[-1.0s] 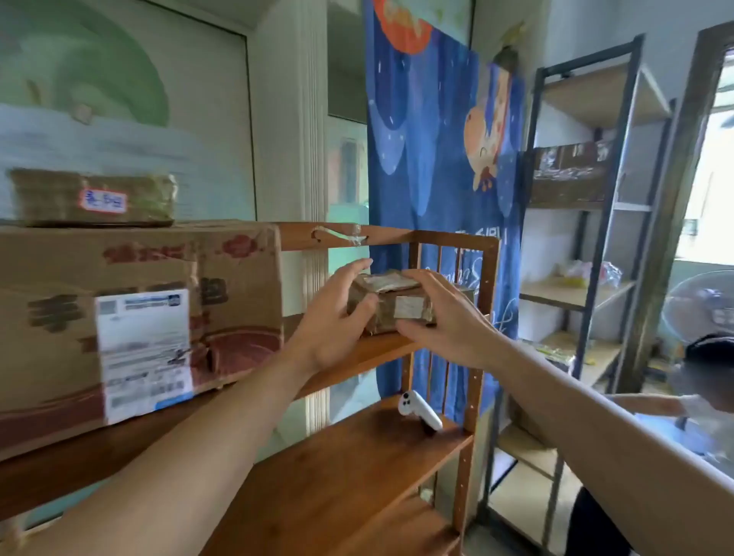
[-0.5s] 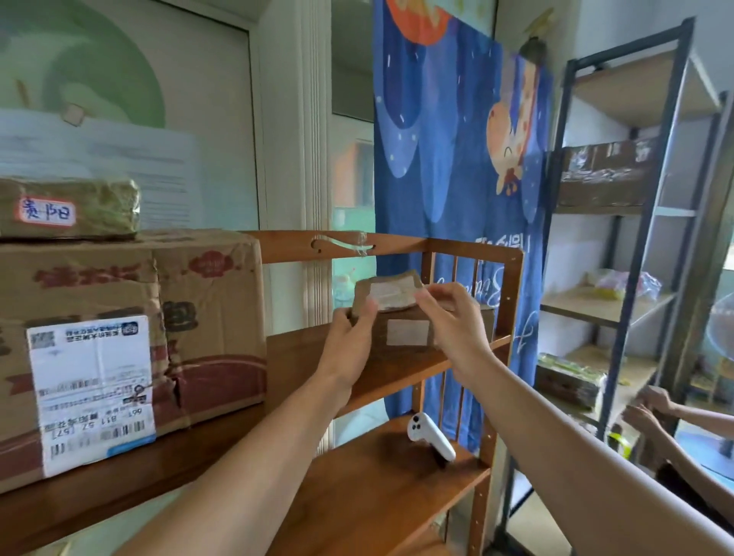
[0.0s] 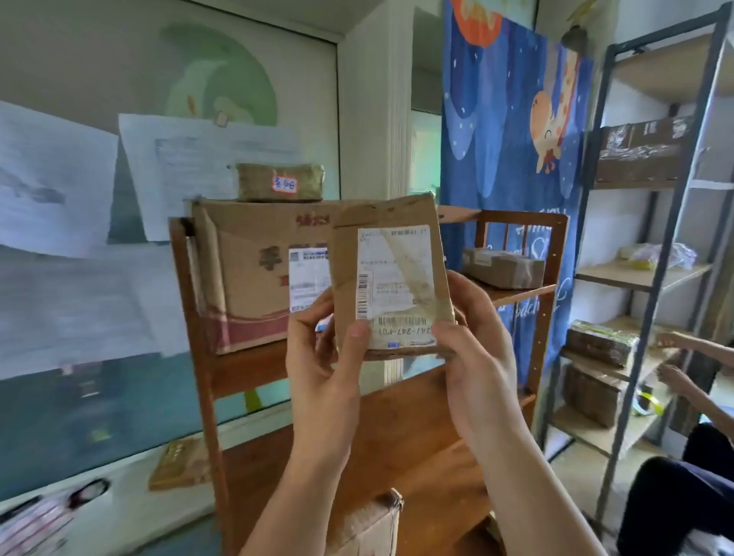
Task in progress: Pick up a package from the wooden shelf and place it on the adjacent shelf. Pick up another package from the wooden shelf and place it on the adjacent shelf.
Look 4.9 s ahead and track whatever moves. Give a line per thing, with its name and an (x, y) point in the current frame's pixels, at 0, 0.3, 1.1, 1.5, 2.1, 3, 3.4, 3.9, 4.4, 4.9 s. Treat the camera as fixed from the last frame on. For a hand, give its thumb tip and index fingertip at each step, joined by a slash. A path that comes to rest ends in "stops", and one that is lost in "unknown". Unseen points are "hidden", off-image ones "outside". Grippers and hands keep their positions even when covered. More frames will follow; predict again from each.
small crumpled brown package: (390, 276) (121, 396) outside hidden hidden hidden hidden hidden hidden hidden
left hand: (364, 321)/(345, 304) outside unknown
right hand: (433, 323)/(439, 275) (110, 498)/(169, 340) unknown

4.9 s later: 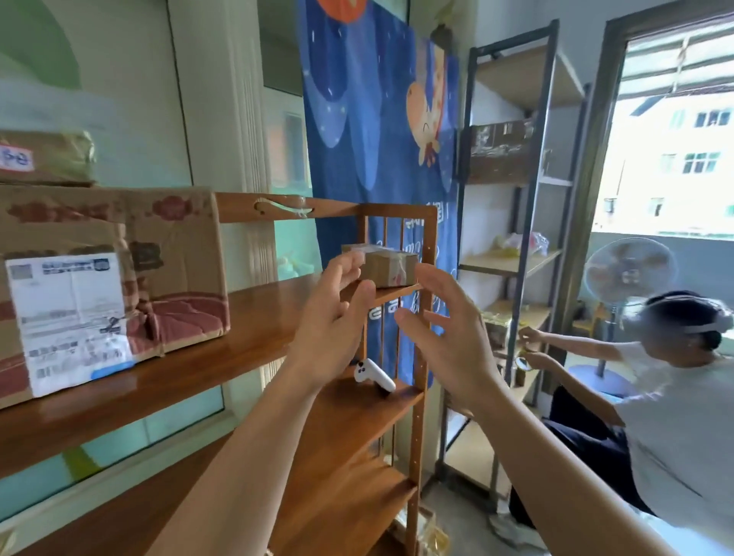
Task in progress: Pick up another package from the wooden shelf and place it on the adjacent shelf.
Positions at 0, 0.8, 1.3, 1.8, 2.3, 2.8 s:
flat cardboard box with red-printed tape: (383, 265) (385, 238) (221, 326) hidden hidden hidden
left hand: (371, 277)/(364, 249) (365, 249)/(362, 264) (244, 427)/(129, 369) unknown
right hand: (398, 309)/(410, 266) (401, 276)/(424, 264) (330, 412)/(357, 327) unknown

